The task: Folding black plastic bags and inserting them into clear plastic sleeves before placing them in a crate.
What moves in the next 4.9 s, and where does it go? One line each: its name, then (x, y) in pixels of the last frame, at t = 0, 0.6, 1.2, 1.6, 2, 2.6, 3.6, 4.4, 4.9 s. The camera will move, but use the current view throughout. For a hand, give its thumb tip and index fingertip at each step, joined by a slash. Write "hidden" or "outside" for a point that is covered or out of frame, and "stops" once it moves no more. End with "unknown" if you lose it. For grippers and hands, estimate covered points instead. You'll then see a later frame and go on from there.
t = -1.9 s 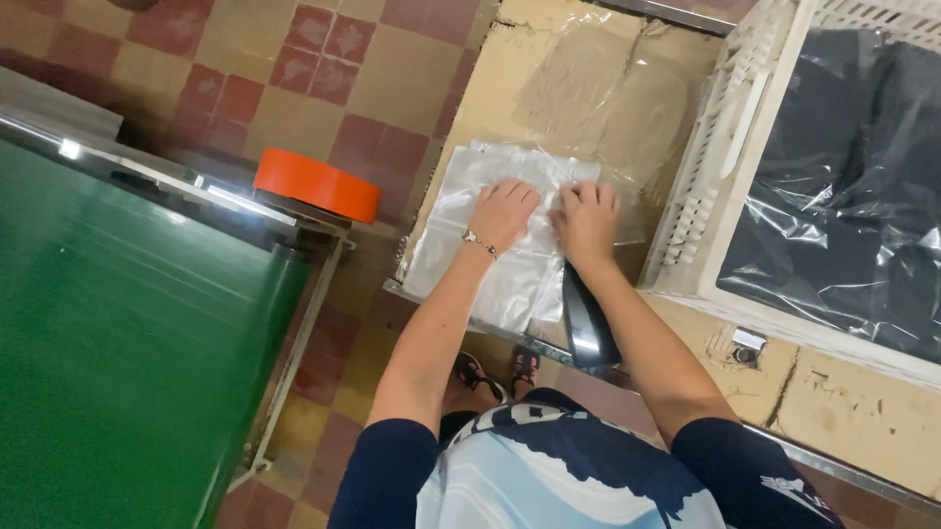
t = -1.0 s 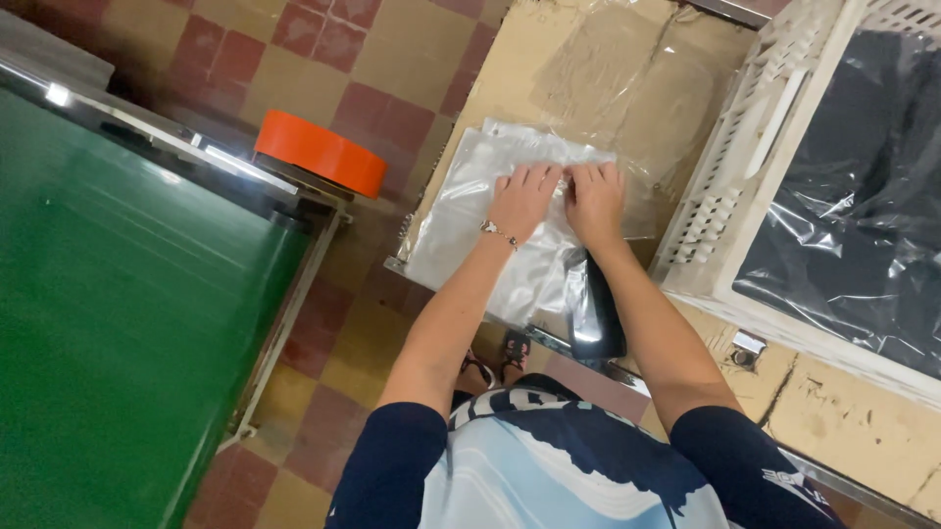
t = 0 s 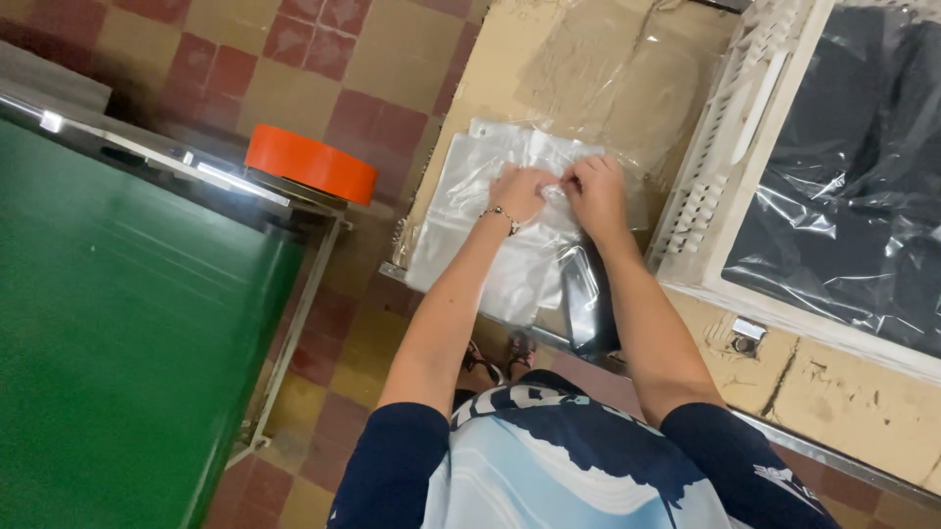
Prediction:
clear plastic sleeve: (541, 223) (544, 225) (547, 222) (552, 227) (549, 227) (548, 222) (547, 220) (544, 225) (424, 291)
left hand: (543, 197)/(558, 182) (540, 199)/(558, 181) (545, 191)/(562, 183) (541, 191)/(558, 188) (543, 193)/(552, 189) (547, 197)/(553, 190) (542, 200)/(553, 187) (569, 192)/(561, 126) (238, 426)/(183, 419)
right hand: (565, 183)/(565, 182) (565, 188)/(569, 184) (581, 184)/(575, 184) (587, 189)/(571, 185) (579, 193)/(574, 186) (576, 195)/(574, 188) (571, 193)/(575, 190) (548, 230)/(551, 206) (269, 352)/(258, 343)

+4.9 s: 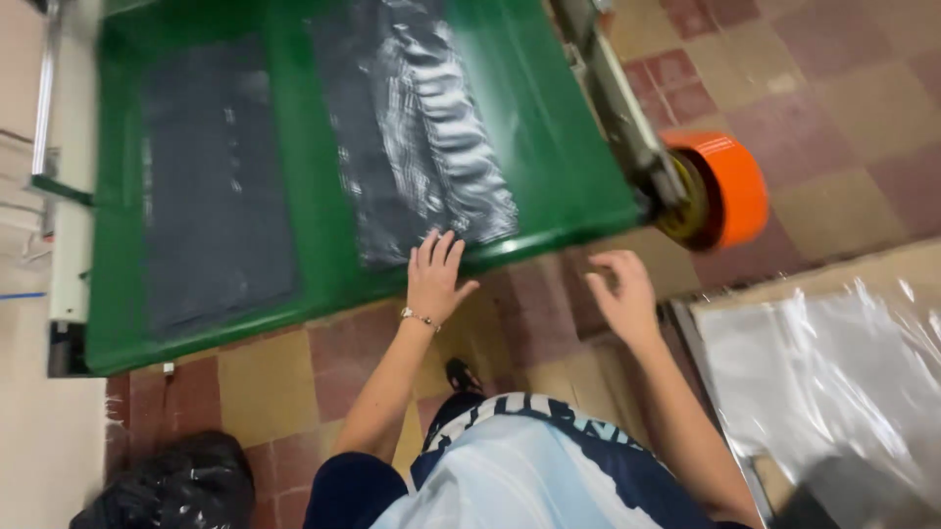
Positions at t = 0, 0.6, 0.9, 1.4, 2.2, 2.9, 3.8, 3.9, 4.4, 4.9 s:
black plastic bag: (412, 125) (404, 140) (402, 129) (415, 133) (433, 138) (438, 160) (430, 163) (431, 161) (462, 184) (487, 171)
left hand: (478, 288)/(465, 246) (415, 280)/(404, 252) (415, 282)/(396, 247) (352, 223)/(352, 218) (360, 137)/(363, 138) (353, 147)/(358, 157) (410, 207)/(391, 163) (399, 216)/(389, 191) (421, 148)/(442, 180) (432, 163)/(420, 168)
right hand: (594, 275)/(595, 262) (475, 194)/(502, 208) (482, 195)/(501, 166) (529, 173)/(509, 202) (456, 75)/(483, 58) (498, 141)/(482, 135) (469, 130)/(476, 96) (454, 152)/(458, 113) (492, 232)/(476, 217) (531, 192)/(525, 193)

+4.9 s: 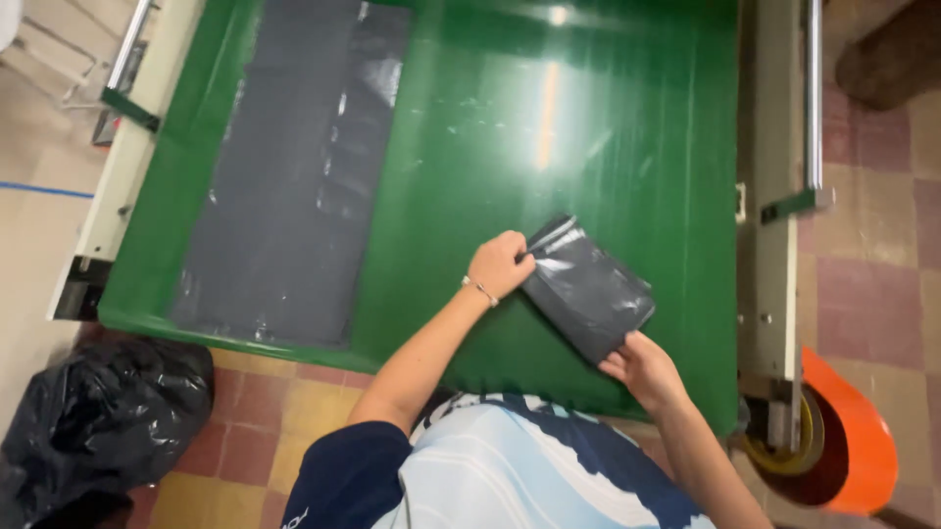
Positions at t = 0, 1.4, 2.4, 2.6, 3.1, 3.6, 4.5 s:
black plastic bag: (294, 169) (291, 189) (354, 173) (359, 177) (363, 176) (337, 212) (326, 215)
left hand: (535, 262)/(519, 260) (282, 320)/(276, 287) (250, 157)/(253, 156) (245, 157)/(255, 156) (241, 154)/(251, 155) (238, 157)/(243, 159) (287, 233)/(274, 185)
right hand: (622, 337)/(613, 330) (306, 275)/(298, 265) (386, 167)/(408, 161) (369, 111)/(409, 103) (364, 73)/(391, 75) (351, 217)/(332, 206) (316, 192)/(324, 157)

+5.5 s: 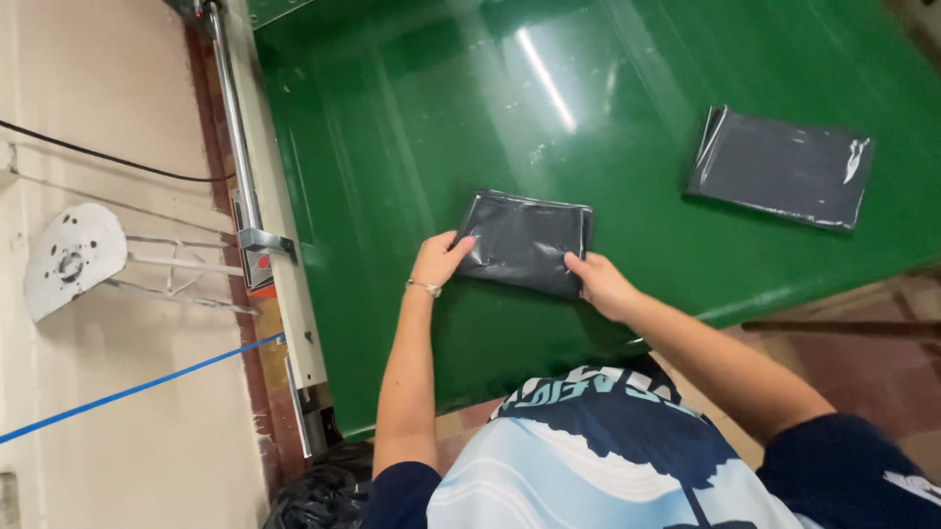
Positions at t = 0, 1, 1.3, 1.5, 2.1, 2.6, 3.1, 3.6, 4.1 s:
black plastic bag: (525, 244) (632, 187) (772, 160) (770, 164) (766, 170) (856, 154) (784, 229) (887, 347) outside
left hand: (463, 232)/(462, 246) (619, 206)/(603, 178) (713, 133)/(700, 107) (717, 132)/(697, 121) (721, 140)/(681, 134) (906, 221)/(919, 223) (831, 316)/(840, 317) outside outside
right hand: (559, 253)/(554, 260) (652, 233)/(676, 192) (828, 169)/(839, 161) (825, 165)/(845, 161) (828, 178)/(857, 159) (888, 139)/(850, 142) (779, 227)/(789, 206) (920, 329)/(932, 305) outside

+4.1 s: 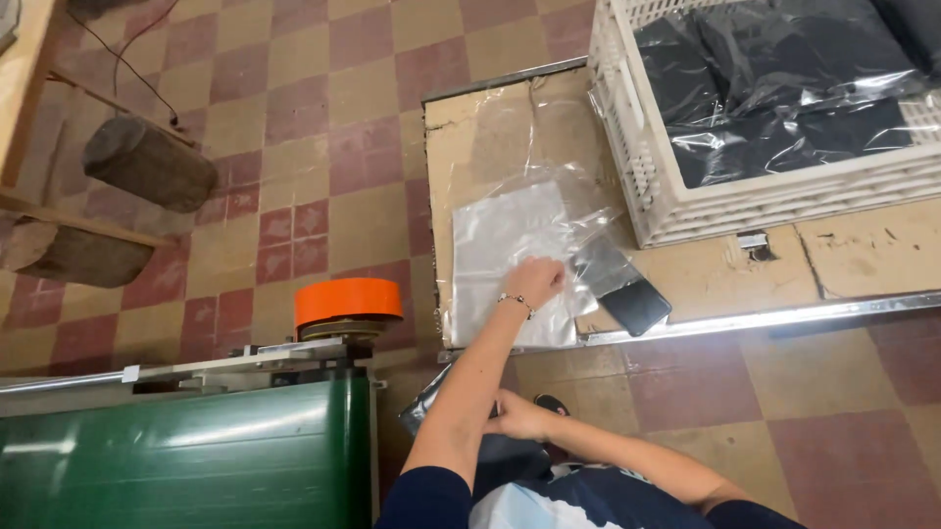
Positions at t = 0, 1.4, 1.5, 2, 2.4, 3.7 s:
black plastic bag: (493, 438) (351, 525) outside outside outside outside
clear plastic sleeve: (551, 242) outside outside outside outside outside
left hand: (556, 280)/(554, 282) outside outside outside outside outside
right hand: (468, 428)/(459, 406) (340, 510)/(340, 499) outside/(329, 522) outside outside outside/(247, 525)

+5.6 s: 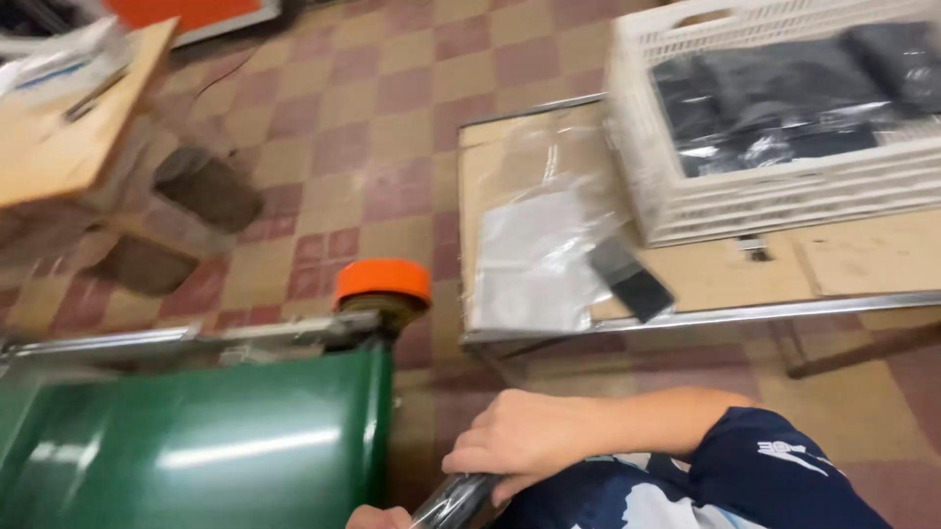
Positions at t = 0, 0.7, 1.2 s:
black plastic bag: (459, 503) (813, 68) (879, 118)
clear plastic sleeve: (453, 503) (793, 75) (872, 114)
right hand: (488, 503)/(461, 466) (870, 33)/(858, 35) outside/(926, 51)

